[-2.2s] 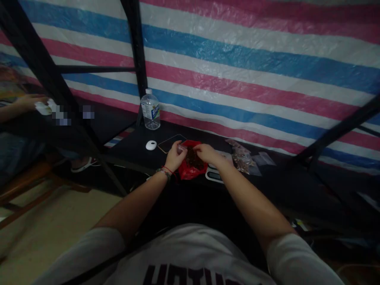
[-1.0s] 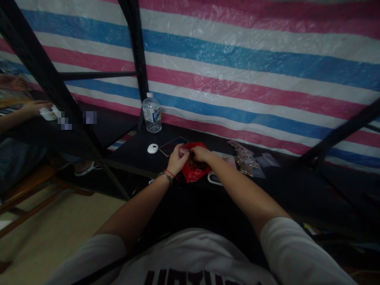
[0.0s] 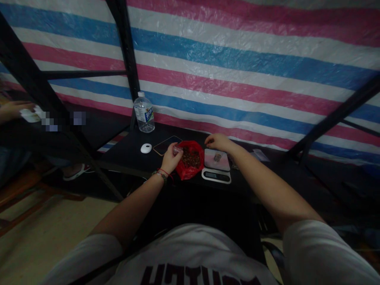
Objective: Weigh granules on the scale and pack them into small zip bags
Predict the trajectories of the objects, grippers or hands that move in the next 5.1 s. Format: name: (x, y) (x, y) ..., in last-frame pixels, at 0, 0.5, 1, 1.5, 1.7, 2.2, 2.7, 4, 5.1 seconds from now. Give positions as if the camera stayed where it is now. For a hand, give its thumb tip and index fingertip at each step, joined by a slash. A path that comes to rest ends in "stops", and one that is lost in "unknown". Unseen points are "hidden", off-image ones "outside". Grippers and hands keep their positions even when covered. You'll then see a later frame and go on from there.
right hand: (208, 146)/(205, 145) (219, 153)/(215, 152) (219, 154)/(215, 152) (217, 151)/(213, 151) (207, 152)/(202, 151) (198, 162)/(193, 161) (194, 161)/(189, 161) (218, 148)/(215, 145) (221, 155)/(218, 154)

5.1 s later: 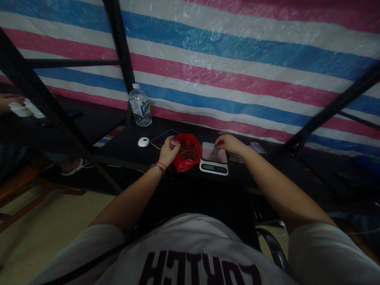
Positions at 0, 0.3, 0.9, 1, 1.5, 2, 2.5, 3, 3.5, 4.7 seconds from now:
right hand: (218, 147)/(216, 147) (219, 146)/(216, 147) (206, 146)/(204, 146) (204, 149)/(203, 148) (214, 138)/(213, 135) (220, 145)/(219, 144) (221, 142)/(219, 145) (223, 146)/(219, 145) (224, 145)/(219, 145) (192, 153)/(188, 154)

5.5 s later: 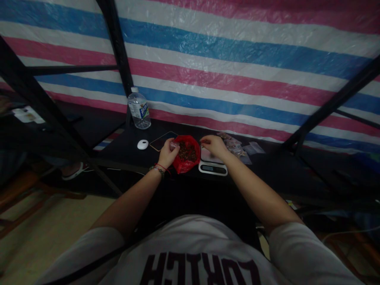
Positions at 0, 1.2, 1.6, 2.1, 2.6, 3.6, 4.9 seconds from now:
right hand: (203, 145)/(199, 142) (221, 144)/(219, 143) (220, 145)/(218, 144) (219, 144)/(217, 143) (218, 143)/(217, 142) (217, 148)/(216, 143) (217, 147)/(216, 141)

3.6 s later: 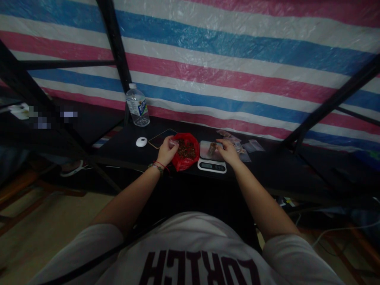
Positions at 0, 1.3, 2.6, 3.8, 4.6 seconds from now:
small clear zip bag: (173, 143) (174, 143) (173, 144) (178, 143) (201, 151)
left hand: (177, 145)/(174, 137) (178, 145)/(174, 138) (177, 145)/(174, 137) (185, 147)/(180, 134) (207, 158)/(206, 147)
right hand: (217, 146)/(215, 141) (216, 145)/(215, 138) (188, 147)/(184, 146) (215, 150)/(218, 139) (212, 152)/(215, 144)

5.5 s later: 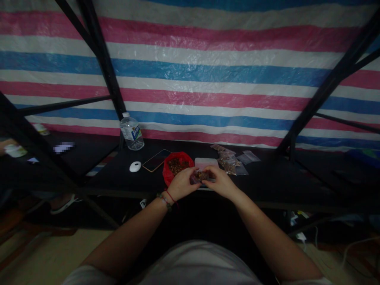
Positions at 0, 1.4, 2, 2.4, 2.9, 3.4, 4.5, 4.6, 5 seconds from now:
small clear zip bag: (197, 177) (186, 177) (192, 186) (202, 173) (199, 171) (199, 178) (202, 183) stops
left hand: (200, 184)/(199, 169) (183, 164)/(190, 162) (187, 171)/(196, 166) (204, 183)/(204, 175) (200, 175)/(200, 169) (203, 183)/(203, 174) (197, 175)/(195, 178) stops
right hand: (204, 181)/(202, 173) (209, 170)/(209, 162) (196, 175)/(196, 175) (209, 170)/(210, 172) (203, 177)/(204, 177) (204, 176)/(203, 174) (205, 177)/(207, 180) stops

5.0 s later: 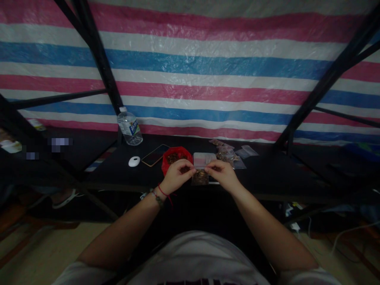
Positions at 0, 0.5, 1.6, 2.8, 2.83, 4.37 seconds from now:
small clear zip bag: (200, 176) (200, 172) (199, 177) (202, 176) (202, 176) (219, 145)
left hand: (196, 170)/(194, 171) (193, 167)/(191, 169) (196, 172)/(195, 174) (196, 172)/(194, 173) (196, 171)/(194, 173) (175, 168)/(177, 164)
right hand: (204, 169)/(205, 171) (205, 167)/(206, 169) (202, 172)/(203, 174) (206, 171)/(213, 174) (206, 170)/(214, 173) (219, 138)/(222, 138)

